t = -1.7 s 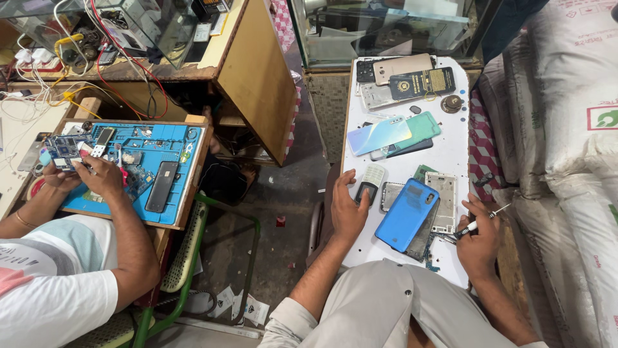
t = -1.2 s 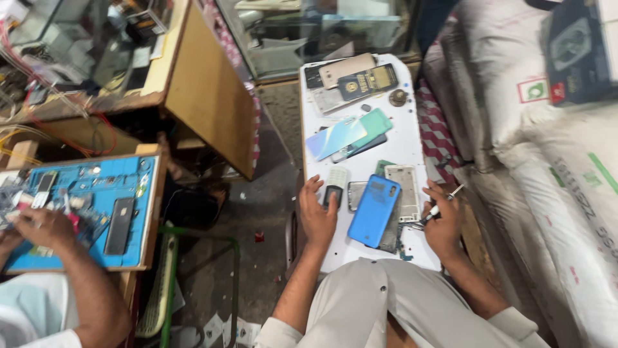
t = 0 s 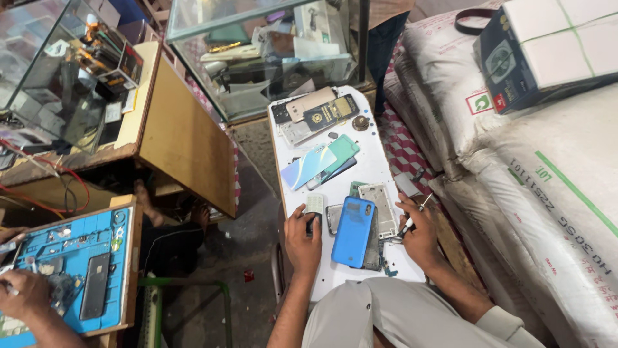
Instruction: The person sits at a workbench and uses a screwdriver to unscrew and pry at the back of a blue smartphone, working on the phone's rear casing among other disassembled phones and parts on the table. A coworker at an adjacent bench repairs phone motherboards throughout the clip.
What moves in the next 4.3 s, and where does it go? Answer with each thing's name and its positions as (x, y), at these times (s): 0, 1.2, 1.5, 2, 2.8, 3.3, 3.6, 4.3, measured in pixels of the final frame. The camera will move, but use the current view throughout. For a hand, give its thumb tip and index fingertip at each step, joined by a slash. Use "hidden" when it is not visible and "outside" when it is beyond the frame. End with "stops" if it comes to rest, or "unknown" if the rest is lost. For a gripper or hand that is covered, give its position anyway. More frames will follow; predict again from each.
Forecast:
blue phone back cover: (352, 232) (352, 232) (352, 232) (352, 232) (352, 232) (354, 233) (357, 233) (340, 217)
left hand: (317, 220)/(313, 215) (321, 219)/(316, 215) (318, 228)/(312, 221) (310, 231)/(308, 224) (330, 243)/(324, 239) (338, 246)/(333, 244) (342, 245)/(335, 241) (325, 223)/(319, 218)

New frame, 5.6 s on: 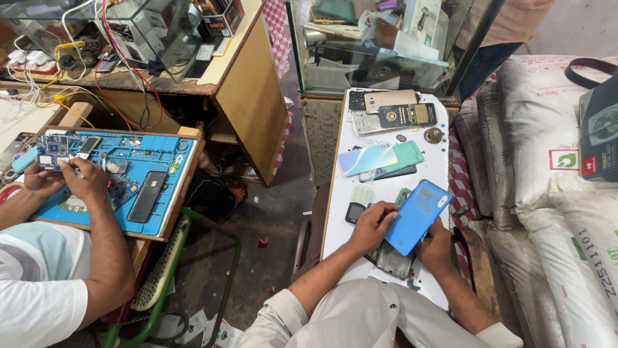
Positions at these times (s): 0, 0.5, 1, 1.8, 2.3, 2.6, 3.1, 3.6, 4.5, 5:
white and black screwdriver: hidden hidden (459, 222) (405, 238) (419, 239) (465, 264) (416, 291) (435, 290) (447, 246) (446, 240)
blue phone back cover: (417, 217) (417, 206) (357, 194) (349, 193) (347, 192) (326, 204) (343, 213) (363, 216) (375, 208) (377, 208)
dark grey phone casing: (396, 259) (396, 259) (396, 259) (391, 227) (395, 224) (401, 221) stops
white phone frame: (427, 218) (427, 218) (427, 218) (410, 193) (411, 191) (415, 196) stops
left hand: (396, 215)/(397, 209) (394, 206)/(394, 200) (340, 204)/(342, 200) (338, 205)/(337, 200) (332, 205)/(328, 200) (318, 217)/(317, 211) (326, 230)/(316, 217) (343, 228)/(334, 219) (358, 217)/(351, 210) (360, 217)/(352, 210)
right hand: (409, 229)/(411, 215) (412, 216)/(415, 201) (442, 208)/(438, 196) (376, 245)/(398, 215) (394, 235)/(409, 216) (432, 255)/(439, 247) (398, 307)/(397, 287) (414, 294)/(415, 278) (426, 254)/(426, 235) (423, 244)/(428, 230)

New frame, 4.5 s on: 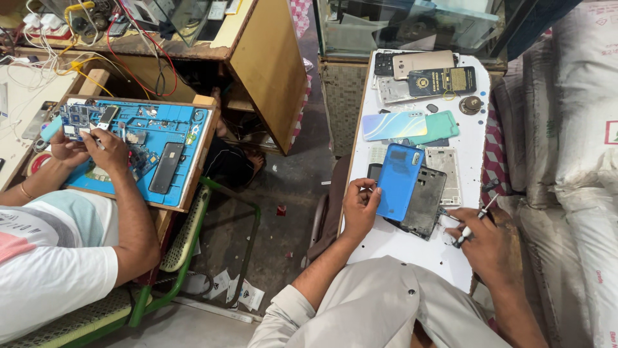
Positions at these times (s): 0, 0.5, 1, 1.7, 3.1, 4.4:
white and black screwdriver: (473, 224) (472, 218) (466, 220) (470, 229) (479, 225) (518, 219)
blue phone motherboard: hidden hidden (419, 236) (424, 235) (439, 232) (470, 199)
small teal circuit board: hidden hidden hidden (446, 231) (466, 237) hidden
left hand: (379, 190)/(372, 183) (380, 190)/(373, 183) (380, 190)/(373, 182) (380, 190)/(374, 182) (382, 191)/(376, 183) (368, 199)/(363, 192)
right hand: (449, 232)/(451, 212) (447, 221)/(453, 206) (458, 232)/(447, 211) (465, 244)/(449, 225) (464, 228)/(457, 215) (494, 206)/(498, 202)

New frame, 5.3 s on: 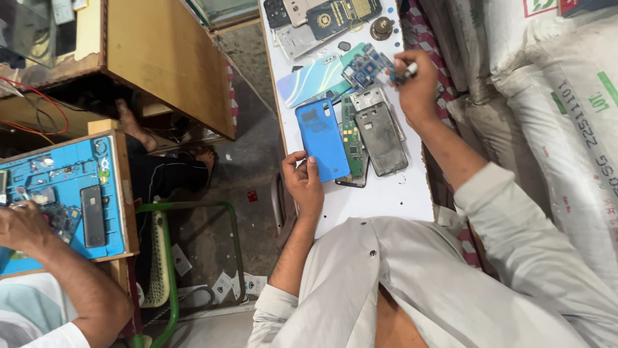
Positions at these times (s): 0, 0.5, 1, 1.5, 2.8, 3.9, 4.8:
white and black screwdriver: (410, 70) (397, 66) (376, 163) (374, 161) (458, 109) (349, 116) (411, 169)
blue phone back cover: (323, 140) (315, 143) (329, 133) (329, 128) (321, 135) (314, 138) (333, 127)
dark grey phone casing: (380, 139) (380, 139) (380, 139) (380, 139) (380, 139) (380, 139) (393, 175)
green circuit board: (351, 138) (351, 138) (352, 128) (353, 123) (385, 83) (337, 72) (343, 65)
blue phone motherboard: (366, 68) (340, 64) (340, 64) (340, 64) (340, 64) hidden hidden
left hand: (311, 159)/(304, 155) (306, 164)/(298, 159) (318, 152)/(310, 148) (319, 146)/(311, 143) (311, 155)/(304, 152) (305, 157)/(299, 154) (322, 144)/(316, 142)
right hand: (390, 47)/(392, 46) (379, 53)/(379, 41) (363, 176)/(358, 157) (364, 165)/(357, 156) (448, 89)/(447, 82) (344, 122)/(335, 118) (388, 192)/(389, 163)

